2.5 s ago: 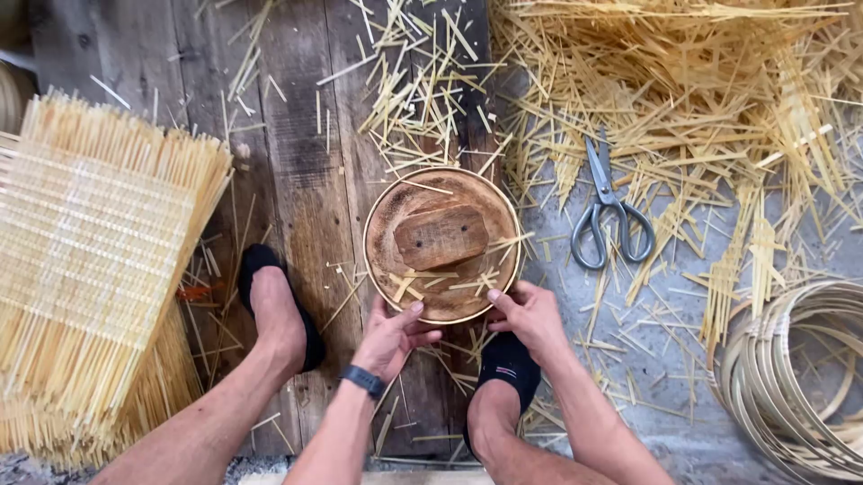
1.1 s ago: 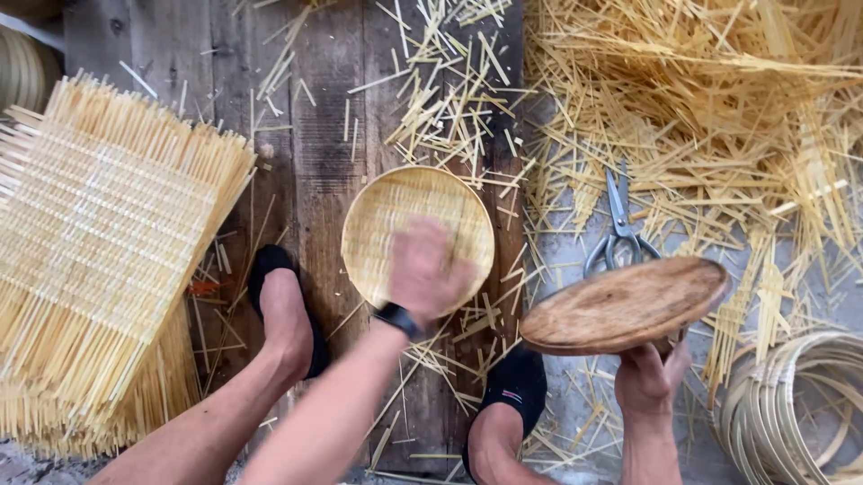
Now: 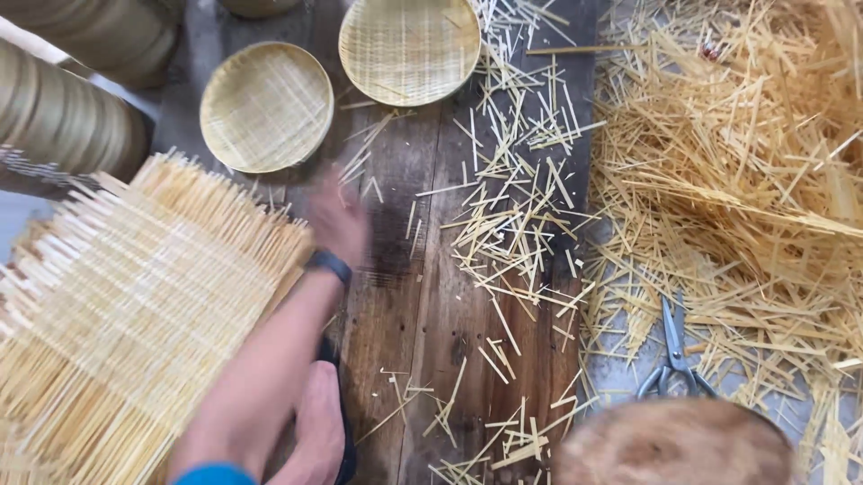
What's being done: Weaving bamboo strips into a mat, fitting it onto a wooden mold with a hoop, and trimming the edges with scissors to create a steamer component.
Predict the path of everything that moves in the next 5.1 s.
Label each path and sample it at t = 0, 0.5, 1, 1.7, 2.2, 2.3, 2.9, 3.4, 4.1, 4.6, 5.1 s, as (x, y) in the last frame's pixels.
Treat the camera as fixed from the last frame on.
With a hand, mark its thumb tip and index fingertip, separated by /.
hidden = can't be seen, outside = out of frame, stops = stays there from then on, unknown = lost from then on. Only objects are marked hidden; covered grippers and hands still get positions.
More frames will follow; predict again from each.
woven bamboo mat: (142, 310) (142, 310) (55, 336) (491, 352) (500, 342) (500, 339) (497, 333) (501, 328) (505, 337) (509, 338) (517, 375)
thin bamboo hoop: hidden hidden hidden hidden hidden hidden outside outside outside outside (642, 482)
left hand: (368, 200)/(355, 186) (349, 336)/(336, 303) (166, 322)/(155, 302) (464, 395)/(428, 340) (469, 378)/(426, 325) (470, 378)/(428, 326) (489, 447)/(527, 380) (492, 447)/(528, 372) (496, 451)/(534, 378) (505, 443)/(539, 378) (492, 342)/(527, 341)

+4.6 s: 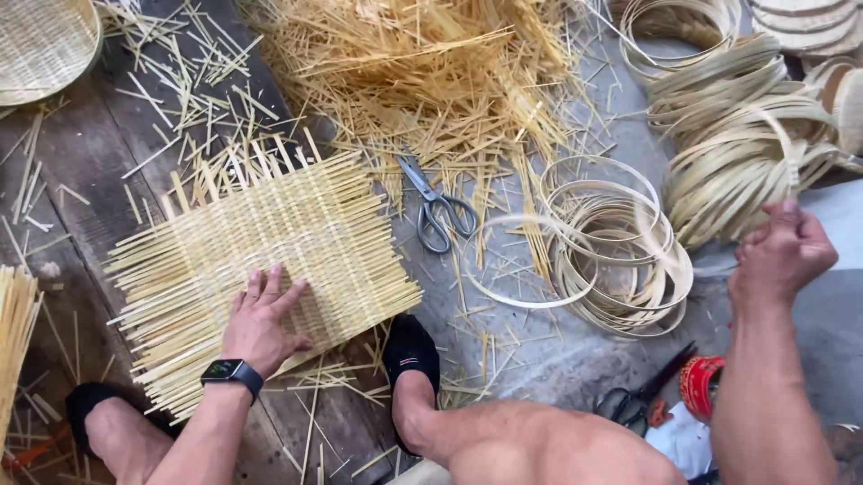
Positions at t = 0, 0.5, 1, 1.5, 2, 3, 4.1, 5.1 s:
woven bamboo mat: (263, 265) (243, 273) stops
thin bamboo hoop: (769, 155) (311, 262) (284, 262) (265, 253) (310, 385) (254, 285) (270, 274) (283, 275)
left hand: (312, 344)/(305, 277) (146, 248)/(192, 232) (148, 276)/(181, 285) (153, 299)/(179, 276) (155, 267)/(216, 334) (103, 280)/(135, 300) (189, 313)/(177, 305) (208, 317)/(200, 317)
right hand: (776, 198)/(755, 208) (388, 283)/(371, 266) (338, 152)/(345, 185) (283, 186)/(294, 178) (210, 329)/(191, 321) (328, 175)/(326, 207) (335, 237)/(337, 225) (348, 242)/(350, 234)

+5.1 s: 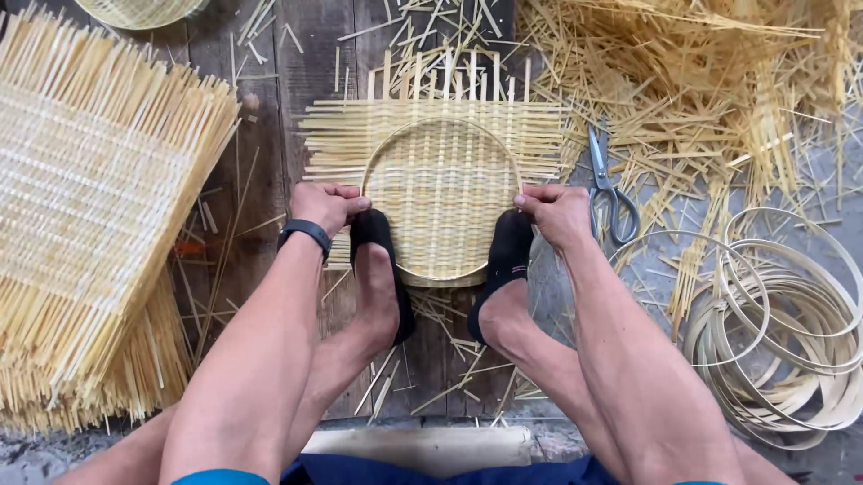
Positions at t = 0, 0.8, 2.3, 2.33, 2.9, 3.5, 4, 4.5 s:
woven bamboo mat: (438, 186) (450, 176) (437, 198) (436, 197) (436, 196) (436, 185) (414, 176) (429, 166)
thin bamboo hoop: (442, 199) (452, 195) (436, 207) (436, 206) (436, 204) (433, 187) (427, 182) (427, 180)
grey metal scissors: (604, 191) (604, 191) (604, 191) (604, 191) (604, 191) (604, 191) (579, 194) (568, 211)
left hand: (363, 202)/(356, 198) (451, 113)/(449, 112) (452, 119)/(432, 132) (452, 120)/(431, 132) (394, 118)/(390, 156) (431, 139)/(398, 141) (423, 244)/(431, 229) (449, 218)/(447, 135)
right hand: (519, 200)/(523, 193) (421, 231)/(420, 195) (501, 128)/(499, 155) (501, 131)/(496, 159) (428, 101)/(440, 116) (618, 181)/(620, 186) (559, 228)/(577, 217) (558, 235)/(561, 235)

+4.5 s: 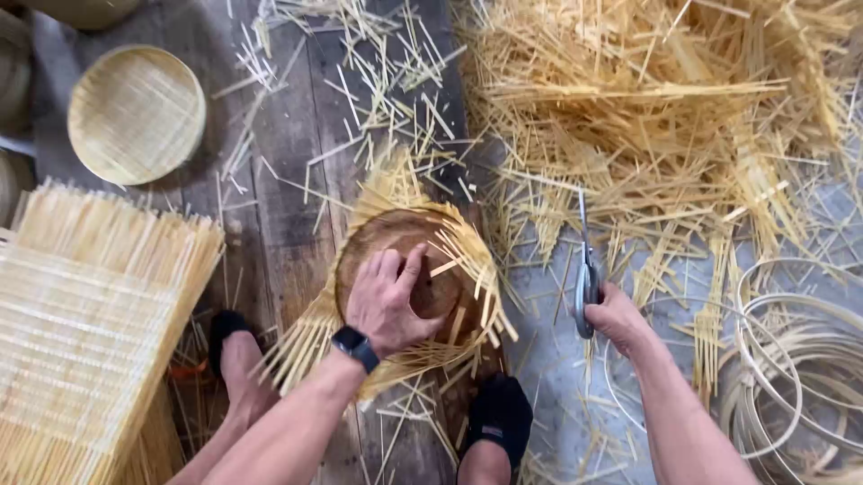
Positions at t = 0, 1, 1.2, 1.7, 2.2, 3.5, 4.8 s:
round wooden mold: (409, 280) (421, 275) (423, 278) (430, 285) (422, 290) (426, 305) (429, 298)
woven bamboo mat: (405, 276) (419, 277) (420, 281) (426, 291) (418, 292) (414, 296) (423, 289)
thin bamboo hoop: (411, 283) (425, 277) (425, 281) (431, 288) (425, 292) (426, 305) (429, 298)
grey metal scissors: (587, 272) (527, 289) (523, 268) (502, 248) (513, 256) (517, 268) (518, 260)
left hand: (442, 314)/(423, 239) (458, 286)/(406, 245) (458, 285)/(406, 246) (458, 302)/(417, 249) (448, 322)/(433, 255) (443, 353)/(459, 301) (428, 331)/(442, 252)
right hand: (578, 301)/(584, 299) (531, 304)/(560, 296) (522, 287)/(558, 274) (524, 267)/(555, 253) (553, 262)/(561, 259) stops

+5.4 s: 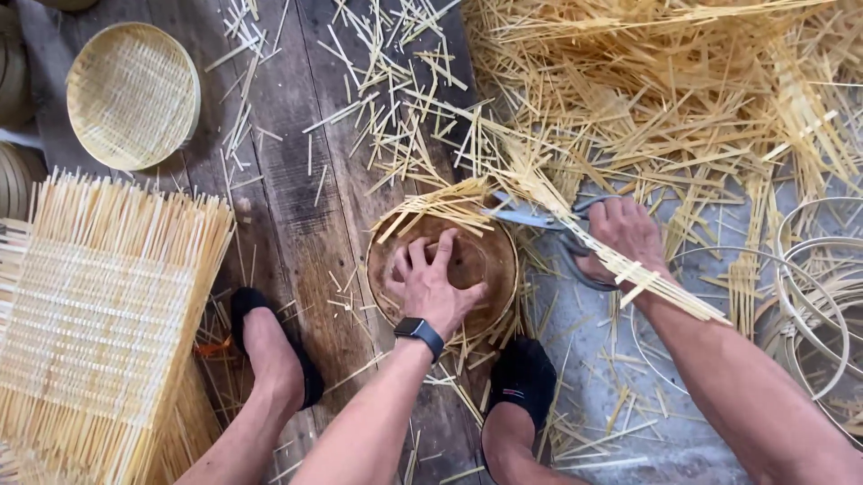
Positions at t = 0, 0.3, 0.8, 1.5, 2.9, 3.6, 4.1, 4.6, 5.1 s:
round wooden mold: (442, 273) (444, 272) (445, 267) (449, 276) (459, 274) (455, 268) (469, 272) (477, 281) (567, 305)
woven bamboo mat: (440, 263) (444, 268) hidden hidden hidden hidden (446, 245) (458, 244) (418, 306)
thin bamboo hoop: (442, 273) (444, 272) (444, 267) (449, 277) (458, 276) (454, 269) (459, 262) (470, 270) (418, 306)
grey metal scissors: (556, 225) (535, 225) (535, 221) (635, 208) (627, 217) stops
left hand: (483, 291)/(453, 228) (474, 312)/(469, 243) (475, 308)/(475, 260) (473, 293)/(474, 250) (394, 248)/(385, 246) (434, 328)/(433, 315) (413, 328)/(405, 298) (417, 302)/(421, 269) (394, 358)/(399, 357)
right hand: (576, 237)/(604, 221) (570, 244)/(582, 221) (568, 226)/(580, 215) (613, 230)/(654, 224) (533, 280)/(535, 281) (507, 310)/(503, 313) (472, 292)/(520, 249) (480, 291)/(508, 262) (616, 307)/(584, 295)

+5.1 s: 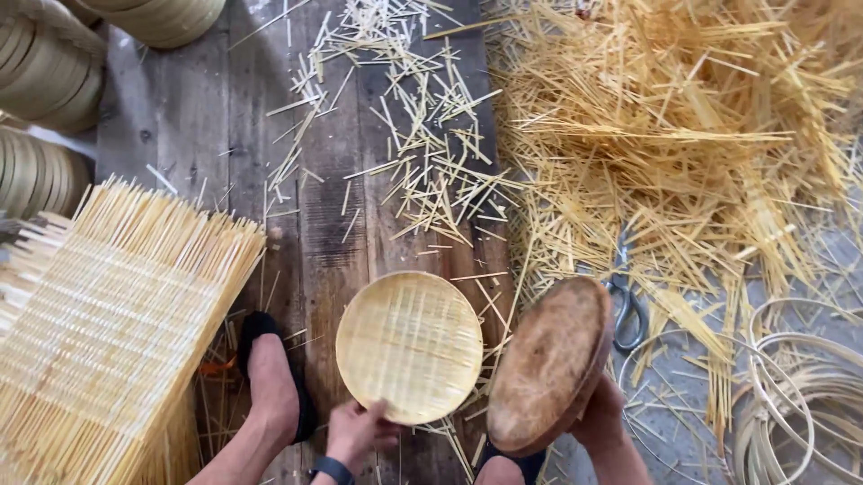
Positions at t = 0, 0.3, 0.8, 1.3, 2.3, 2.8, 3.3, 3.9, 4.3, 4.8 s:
round wooden mold: (549, 365) (558, 371) (453, 340) (420, 324) (422, 311) hidden hidden hidden hidden hidden
woven bamboo mat: (409, 346) (369, 160) hidden hidden hidden hidden hidden hidden hidden hidden
thin bamboo hoop: (409, 346) (369, 160) hidden hidden hidden hidden hidden hidden hidden hidden
woven bamboo mat: (115, 330) (115, 330) (115, 330) (101, 330) (26, 318) (411, 321) (415, 307) (420, 294) (427, 311) (429, 324)
thin bamboo hoop: (715, 401) (715, 401) (715, 401) (715, 401) (715, 401) (715, 401) (715, 401) (715, 401) (732, 408) (492, 309)
left hand: (379, 395)/(382, 396) (372, 262)/(374, 260) (389, 318)/(388, 308) (204, 339)/(168, 322) (107, 305)/(93, 274) (406, 425)/(425, 392) (388, 344)/(350, 311) (408, 374)/(430, 321) (427, 393)/(445, 325) (356, 232)/(407, 244)
right hand: (594, 371)/(565, 357) (601, 380)/(577, 361) (523, 338)/(491, 326) (480, 336)/(466, 322) (513, 346)/(495, 343) (526, 323)/(511, 327) (521, 326)/(537, 314) (472, 342)/(494, 312) (673, 445)/(670, 440) (632, 389)/(607, 373)

